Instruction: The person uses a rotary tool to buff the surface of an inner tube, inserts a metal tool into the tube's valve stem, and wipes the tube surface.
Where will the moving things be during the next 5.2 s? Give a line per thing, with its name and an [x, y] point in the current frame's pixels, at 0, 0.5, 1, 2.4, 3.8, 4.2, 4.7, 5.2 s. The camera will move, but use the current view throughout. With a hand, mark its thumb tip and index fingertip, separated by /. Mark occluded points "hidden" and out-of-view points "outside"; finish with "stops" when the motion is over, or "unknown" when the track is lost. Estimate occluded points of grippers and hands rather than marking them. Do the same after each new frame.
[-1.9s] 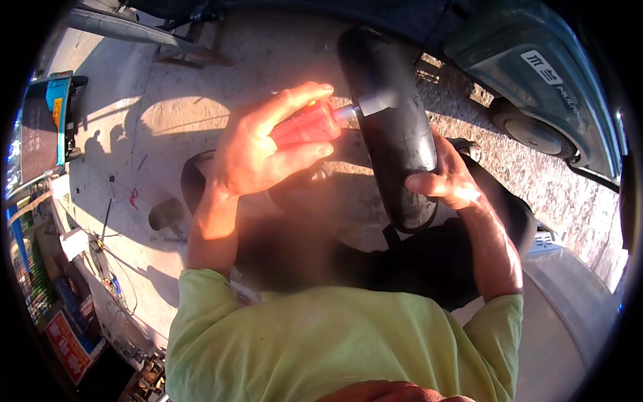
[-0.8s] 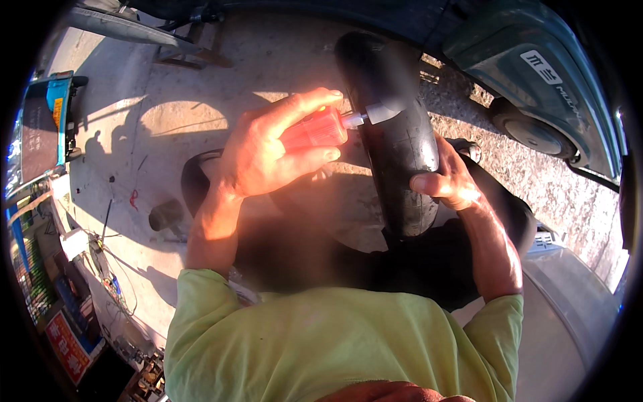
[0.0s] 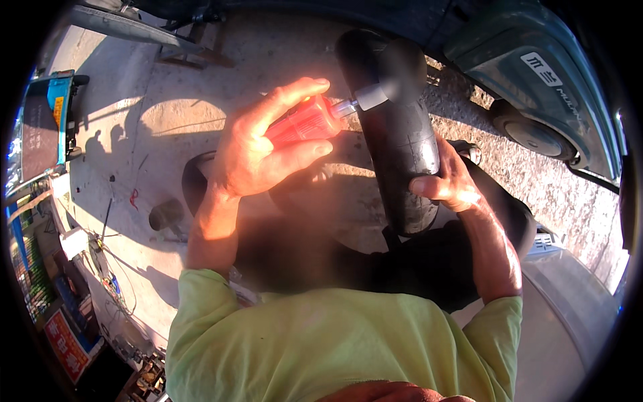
red rotary tool with grinding stone: [309, 122] [314, 146] [319, 147] [314, 147] [329, 146] [302, 130] [299, 136] [302, 142]
left hand: [325, 151]/[320, 87] [322, 169]/[332, 111] [331, 173]/[339, 112] [325, 171]/[334, 113] [339, 169]/[347, 114] [313, 154]/[314, 94] [312, 160]/[316, 100] [309, 166]/[320, 108]
right hand: [416, 187]/[398, 120] [409, 173]/[405, 117] [403, 176]/[404, 113] [401, 173]/[400, 118] [386, 187]/[386, 123] [401, 186]/[388, 124] [402, 183]/[388, 123] [410, 175]/[394, 116]

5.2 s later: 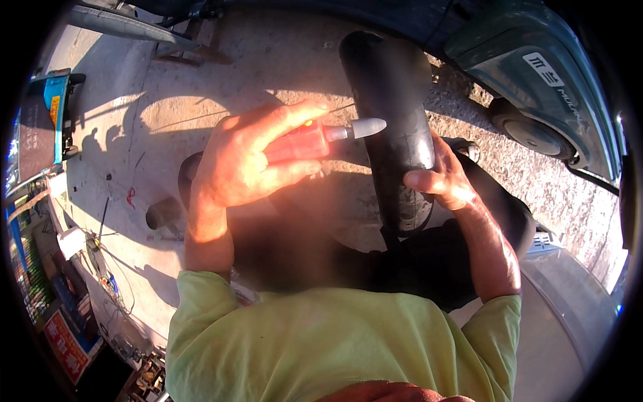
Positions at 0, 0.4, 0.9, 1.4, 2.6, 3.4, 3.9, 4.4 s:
red rotary tool with grinding stone: [301, 143] [305, 146] [311, 148] [323, 152] [319, 148] [294, 132] [295, 135] [301, 138]
black inner tube: [394, 133] [391, 134] [388, 135] [379, 136] [386, 131] stops
left hand: [308, 167]/[320, 108] [312, 172]/[327, 112] [318, 175]/[332, 116] [328, 175]/[344, 120] [329, 174]/[343, 118] [304, 155]/[308, 94] [306, 159]/[313, 100] [312, 162]/[320, 103]

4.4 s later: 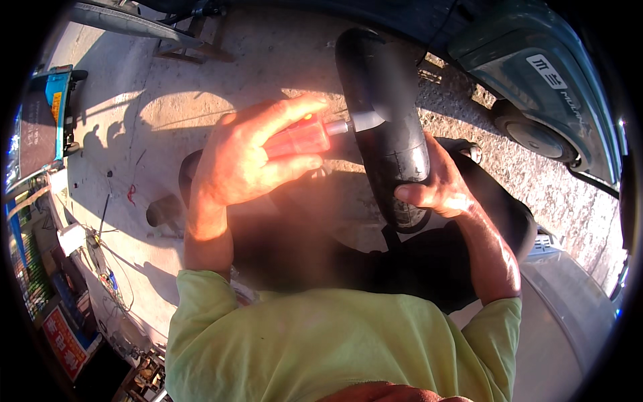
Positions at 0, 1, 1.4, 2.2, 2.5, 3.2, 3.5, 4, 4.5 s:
red rotary tool with grinding stone: [300, 138] [312, 139] [317, 137] [310, 138] [307, 138] [310, 134] [312, 132] [311, 139] [317, 147]
left hand: [312, 163]/[320, 103] [321, 164]/[330, 103] [327, 166]/[338, 103] unknown

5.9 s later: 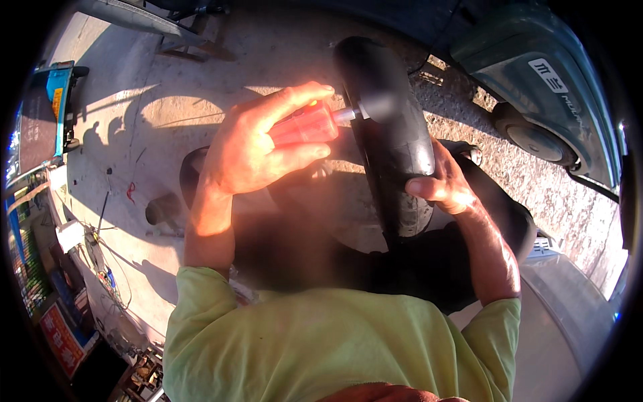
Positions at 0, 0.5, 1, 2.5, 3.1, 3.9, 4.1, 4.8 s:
red rotary tool with grinding stone: [307, 126] [319, 141] [315, 130] [325, 145] [324, 145] [326, 138] [328, 147] [331, 147]
left hand: [319, 153]/[324, 93] [329, 170]/[339, 107] [325, 159]/[332, 98] [330, 169]/[342, 109] [331, 167]/[345, 111] [332, 162]/[346, 109] [333, 168]/[349, 116] [334, 169]/[353, 117]
right hand: [413, 187]/[394, 124] [412, 187]/[394, 122] [418, 189]/[396, 125] [403, 183]/[398, 120] [396, 184]/[397, 123] [390, 189]/[400, 125] stops

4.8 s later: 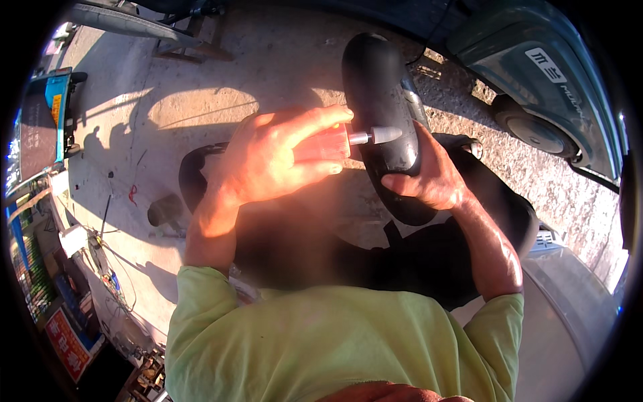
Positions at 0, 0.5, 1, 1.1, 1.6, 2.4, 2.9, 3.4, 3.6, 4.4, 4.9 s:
red rotary tool with grinding stone: [323, 144] [321, 143] [309, 132] [317, 146] [296, 119] [127, 122] [98, 172] [132, 95] [267, 4] outside outside
black inner tube: [385, 127] [387, 127] [386, 131] [387, 131] [393, 131] [402, 130] [401, 134] [400, 137] [412, 137] stops
left hand: [328, 166]/[345, 113] [327, 166]/[341, 109] [324, 155]/[331, 100] [326, 164]/[336, 108] [323, 148]/[313, 79] [157, 70]/[206, 38] [171, 107]/[213, 54] [255, 34]/[264, 30] [296, 10]/[291, 10] outside [327, 76]/[329, 72]
right hand: [386, 184]/[395, 118] [390, 182]/[393, 117] [394, 183]/[388, 120] [395, 181]/[388, 117] [408, 171]/[395, 114] [419, 159]/[410, 117] [416, 164]/[407, 122] [413, 168]/[406, 121] [417, 172]/[411, 125] [421, 168]/[418, 133] [425, 161]/[424, 135]

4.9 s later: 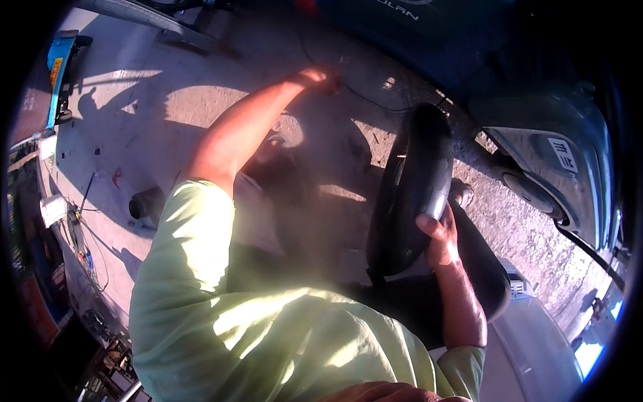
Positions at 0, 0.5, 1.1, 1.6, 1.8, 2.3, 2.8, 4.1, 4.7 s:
black inner tube: [414, 191] [423, 190] [427, 195] [420, 202] [403, 204] [368, 203] [352, 169] [531, 226] [530, 225]
left hand: [333, 93]/[336, 88] [366, 140]/[368, 137] [377, 144]/[377, 144] [385, 128]/[390, 131] [364, 121]/[391, 133] [333, 112]/[399, 133] [296, 46]/[358, 34] [433, 200]/[441, 195] [434, 200]/[443, 199]
right hand: [421, 222]/[422, 186] [431, 220]/[427, 196] [436, 223]/[431, 194] [415, 235]/[416, 174] [405, 245]/[407, 167] [421, 175]/[445, 136] [399, 144]/[447, 117] [411, 205]/[398, 168] [413, 204]/[398, 165]

